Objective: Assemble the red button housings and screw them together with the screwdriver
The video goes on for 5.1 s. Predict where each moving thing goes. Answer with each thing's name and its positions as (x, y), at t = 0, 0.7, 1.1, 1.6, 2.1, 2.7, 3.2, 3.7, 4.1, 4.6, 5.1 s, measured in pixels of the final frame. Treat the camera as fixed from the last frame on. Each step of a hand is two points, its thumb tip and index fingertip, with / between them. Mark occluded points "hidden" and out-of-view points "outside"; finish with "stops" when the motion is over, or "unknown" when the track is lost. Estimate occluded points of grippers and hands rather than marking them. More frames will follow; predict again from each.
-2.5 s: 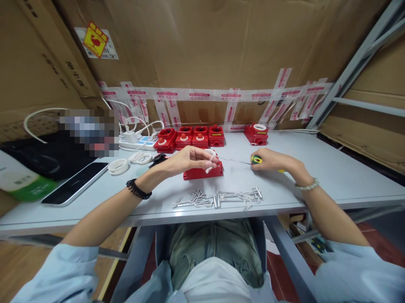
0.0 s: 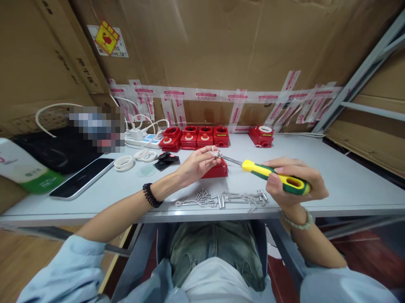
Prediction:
green and yellow screwdriver: (265, 173) (261, 175) (280, 148) (268, 151) (265, 153) (265, 153) (248, 162) (245, 165) stops
red button housing with white ring: (209, 169) (209, 169) (209, 165) (204, 154) (206, 156) (206, 156) (199, 162) stops
left hand: (219, 155)/(216, 150) (220, 154)/(217, 153) (219, 173)/(217, 149) (207, 165)/(203, 140) (209, 168)/(206, 142) (210, 169)/(207, 141) (207, 170)/(206, 150) (210, 171)/(207, 150) (210, 171)/(211, 152) (215, 173)/(218, 167) (214, 173)/(215, 170)
right hand: (269, 170)/(274, 175) (260, 174)/(267, 179) (293, 137)/(295, 144) (277, 139)/(279, 144) (271, 141)/(275, 147) (273, 142)/(275, 147) (248, 156)/(256, 156) (249, 157)/(257, 166) (249, 158)/(258, 167) (249, 160)/(256, 166) (248, 159)/(254, 162)

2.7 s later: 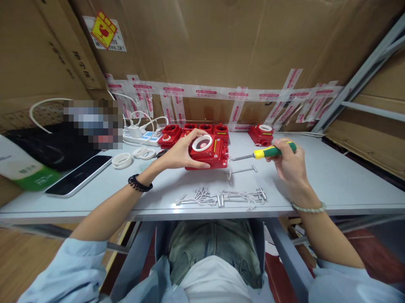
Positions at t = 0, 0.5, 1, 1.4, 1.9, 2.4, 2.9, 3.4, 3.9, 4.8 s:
green and yellow screwdriver: (266, 152) (248, 161) (245, 163) (245, 165) (243, 162) (243, 163) (243, 164) (261, 151) (272, 158) (277, 157)
red button housing with white ring: (206, 154) (199, 161) (198, 161) (199, 161) (199, 162) (199, 161) (200, 161) (200, 162) (200, 159) (234, 166)
left hand: (210, 167)/(207, 139) (207, 169)/(206, 148) (209, 170)/(207, 148) (210, 170)/(211, 150) (214, 172)/(217, 165) (214, 171)/(215, 169) (214, 171)/(214, 169) (213, 171)/(214, 168) (215, 165)/(217, 163) (254, 171)/(252, 167)
right hand: (273, 141)/(276, 146) (248, 154)/(256, 155) (249, 156)/(257, 165) (249, 156)/(258, 166) (249, 159)/(255, 165) (248, 158)/(254, 161) (246, 157)/(256, 166) (269, 142)/(274, 151) (263, 167)/(268, 164) (265, 164)/(267, 166)

